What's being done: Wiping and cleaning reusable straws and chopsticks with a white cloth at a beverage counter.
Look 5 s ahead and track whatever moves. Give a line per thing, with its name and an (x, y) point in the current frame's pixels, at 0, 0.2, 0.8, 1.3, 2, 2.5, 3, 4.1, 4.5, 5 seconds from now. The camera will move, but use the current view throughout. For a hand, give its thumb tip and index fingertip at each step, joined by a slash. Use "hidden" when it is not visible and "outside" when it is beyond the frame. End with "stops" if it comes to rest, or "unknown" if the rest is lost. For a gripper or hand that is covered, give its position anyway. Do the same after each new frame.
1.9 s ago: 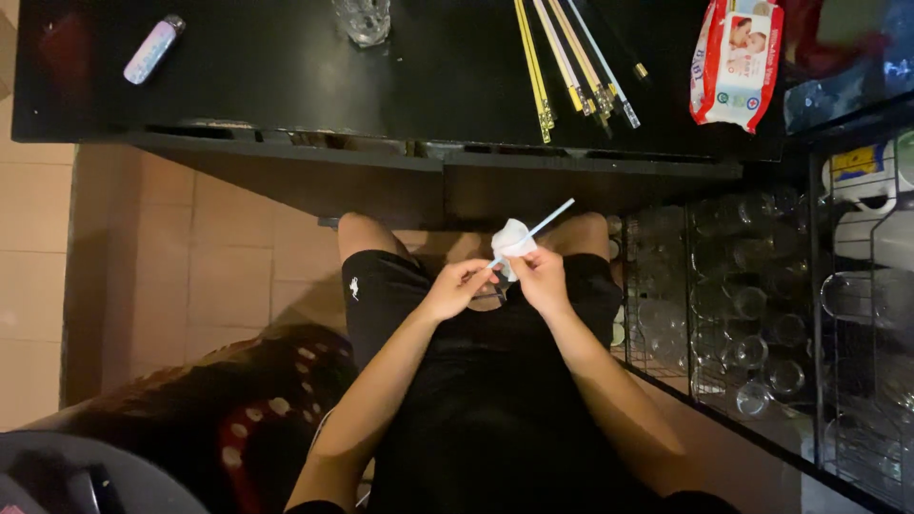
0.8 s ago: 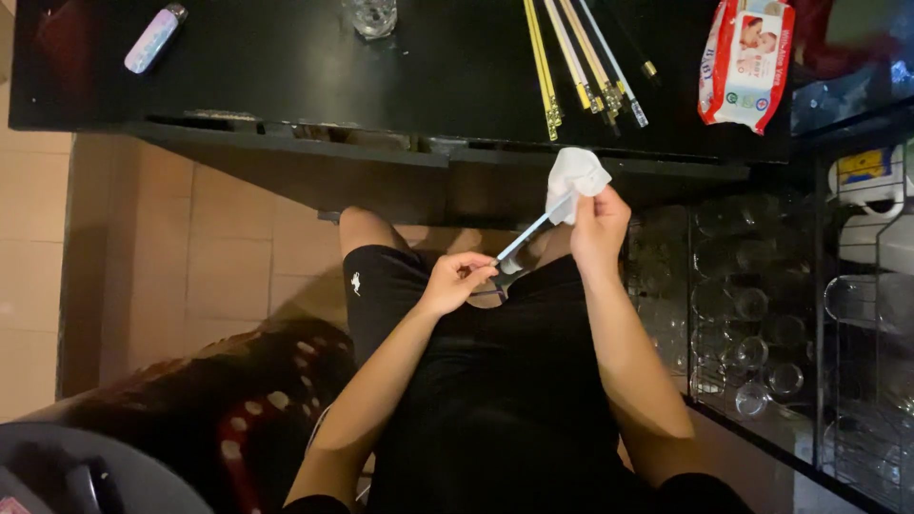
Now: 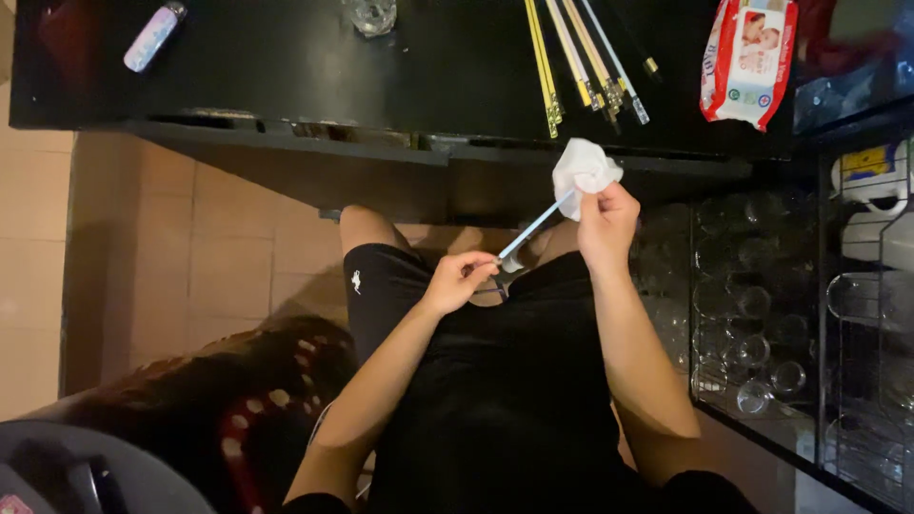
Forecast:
light blue chopstick: (547, 214) (533, 206) (545, 209) (525, 204) (540, 210) (529, 219) (533, 211) (546, 206) (548, 217) (538, 208)
white wet wipe: (584, 174) (545, 186) (587, 167) (510, 226) (564, 170) (537, 196) (544, 188) (505, 242) (596, 179) (505, 248)
right hand: (580, 181)/(575, 175) (539, 200)/(537, 196) (580, 177)/(578, 168) (505, 245)/(502, 237) (552, 200)/(551, 193) (536, 212)/(533, 202) (529, 217)/(529, 213) (508, 248)/(506, 244) (587, 196)/(591, 185) (504, 255)/(500, 246)

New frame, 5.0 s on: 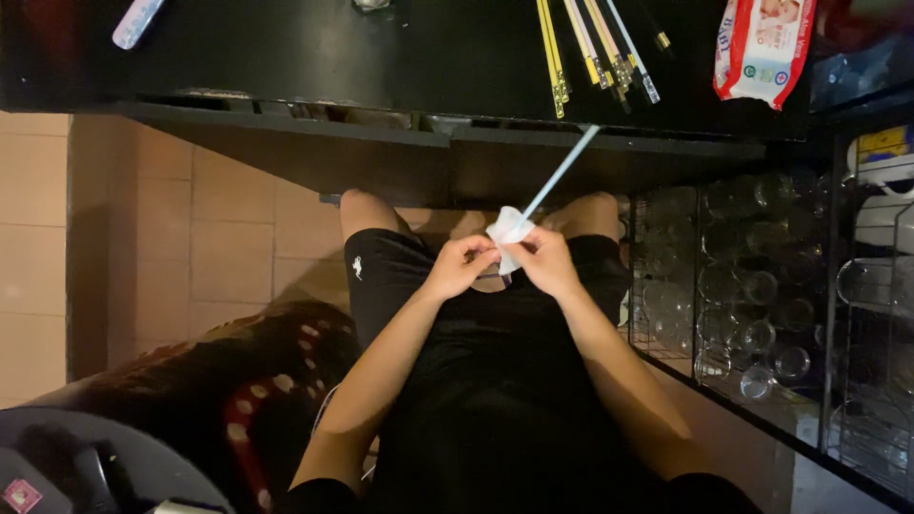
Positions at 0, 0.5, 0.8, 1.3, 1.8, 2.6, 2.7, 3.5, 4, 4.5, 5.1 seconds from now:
light blue chopstick: (544, 191) (551, 207) (532, 184) (550, 206) (536, 188) (542, 195) (549, 194) (544, 198) (548, 208) (548, 199) (554, 209)
white wet wipe: (510, 233) (598, 164) (512, 207) (598, 168) (511, 213) (501, 235) (520, 209) (511, 227) (590, 173) (543, 191) (501, 230)
right hand: (508, 240)/(505, 230) (594, 174)/(594, 165) (512, 223)/(508, 215) (597, 176)/(597, 163) (518, 221)/(513, 212) (505, 240)/(502, 232) (531, 222)/(529, 210) (515, 232)/(510, 222) (577, 186)/(578, 179) (547, 201)/(548, 192) (501, 238)/(497, 231)

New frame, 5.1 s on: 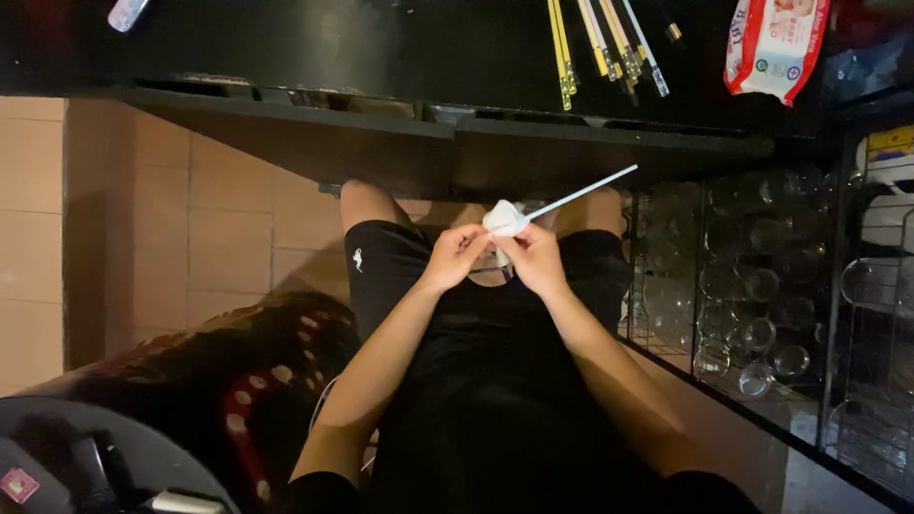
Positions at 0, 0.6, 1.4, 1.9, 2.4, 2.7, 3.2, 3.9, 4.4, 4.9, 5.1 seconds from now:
light blue chopstick: (558, 203) (551, 199) (555, 191) (556, 184) (555, 182) (552, 176) (554, 181) (550, 198) (547, 175) (551, 180) (540, 171)
white wet wipe: (504, 223) (590, 167) (597, 156) (560, 168) (529, 199) (537, 174) (544, 188) (601, 147) (526, 193) (544, 177) (499, 215)
right hand: (504, 231)/(501, 224) (578, 180)/(573, 179) (589, 162)/(584, 160) (570, 173)/(568, 166) (528, 206)/(528, 204) (554, 181)/(554, 178) (532, 203)/(535, 205) (599, 153)/(593, 149) (536, 197)/(533, 188) (538, 188)/(537, 181) (498, 225)/(493, 219)

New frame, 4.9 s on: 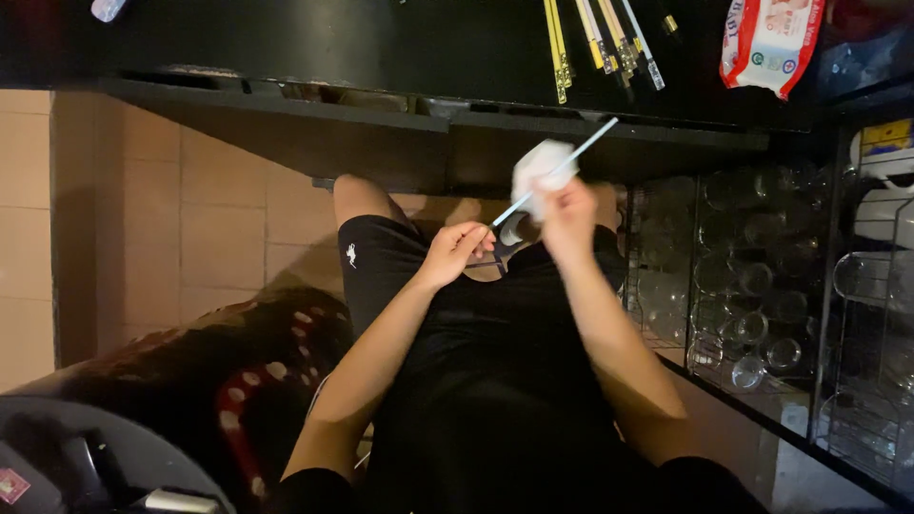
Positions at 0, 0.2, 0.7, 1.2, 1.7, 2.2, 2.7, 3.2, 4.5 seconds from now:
light blue chopstick: (550, 176) (539, 166) (562, 179) (478, 24) outside stops
white wet wipe: (543, 173) (497, 211) (683, 124) (596, 226) (602, 234) (583, 239) (569, 217) (584, 165) (512, 208)
black chopstick: hidden hidden hidden hidden hidden hidden (625, 134) (557, 190) (530, 193)
left hand: (483, 231)/(493, 240) (485, 233)/(494, 240) (488, 235)/(499, 240) (506, 117)/(508, 137) outside outside (540, 227)/(546, 224) (508, 243)/(514, 242) (495, 239)/(502, 234)
right hand: (537, 184)/(536, 177) (497, 221)/(492, 215) (700, 115)/(696, 101) (632, 203)/(607, 180) (626, 205)/(601, 194) (602, 214)/(587, 211) (585, 199)/(562, 183) (583, 167)/(580, 159) (505, 226)/(502, 220)

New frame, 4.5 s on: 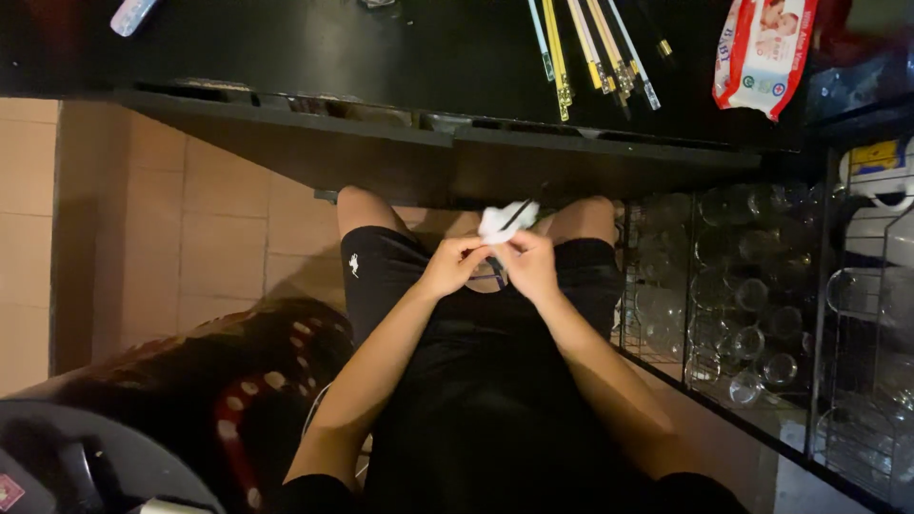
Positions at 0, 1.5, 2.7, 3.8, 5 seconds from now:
white wet wipe: (507, 221) (567, 168) (502, 216) (583, 204) (572, 211)
black chopstick: (524, 207) (546, 199) (520, 203) (559, 206) (562, 201)
left hand: (489, 252)/(497, 247) (485, 244)/(497, 244) (490, 251)/(489, 247) (480, 233)/(491, 227) (494, 247)/(500, 235)
right hand: (500, 239)/(497, 232) (557, 189)/(557, 180) (507, 218)/(503, 215) (604, 193)/(583, 176) (562, 204)/(566, 198)

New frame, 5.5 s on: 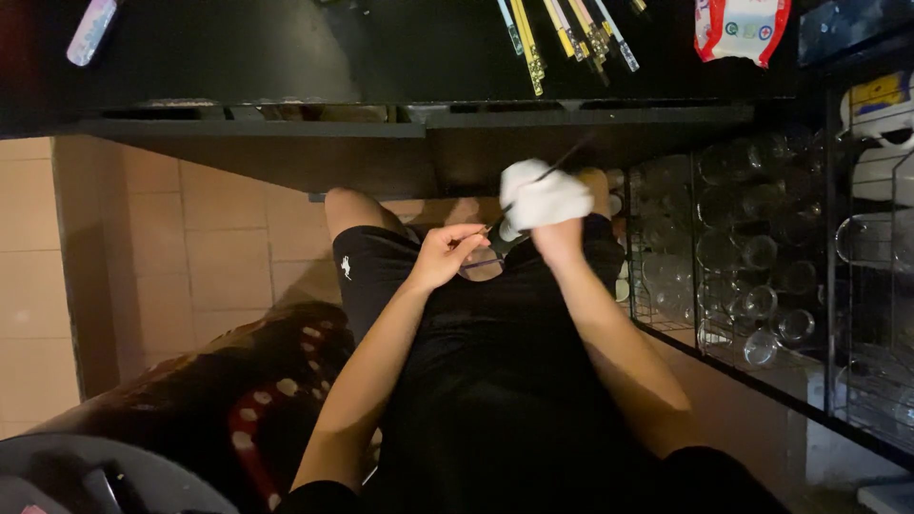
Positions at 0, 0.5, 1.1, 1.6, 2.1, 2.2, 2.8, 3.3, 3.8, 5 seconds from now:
white wet wipe: (543, 196) (589, 164) (543, 200) (547, 199) (534, 202) (521, 204) (473, 243) (500, 225) (577, 196) (500, 224)
black chopstick: (538, 180) (539, 188) (500, 227) (503, 223) (491, 225) (482, 226) (484, 218) (515, 195) (525, 209) (513, 209)
left hand: (478, 238)/(485, 230) (482, 241)/(482, 232) (458, 250)/(450, 235) (405, 286)/(398, 275) (379, 289)/(372, 280) (379, 292)/(372, 282) (446, 239)/(433, 231) (453, 221)/(438, 218) (471, 243)/(464, 237) (468, 241)/(464, 231)
right hand: (539, 187)/(543, 178) (583, 155)/(587, 142) (535, 187)/(534, 182) (540, 187)/(537, 184) (526, 195)/(529, 185) (503, 198)/(502, 192) (461, 248)/(455, 239) (479, 221)/(475, 220) (565, 187)/(565, 183) (486, 225)/(485, 214)

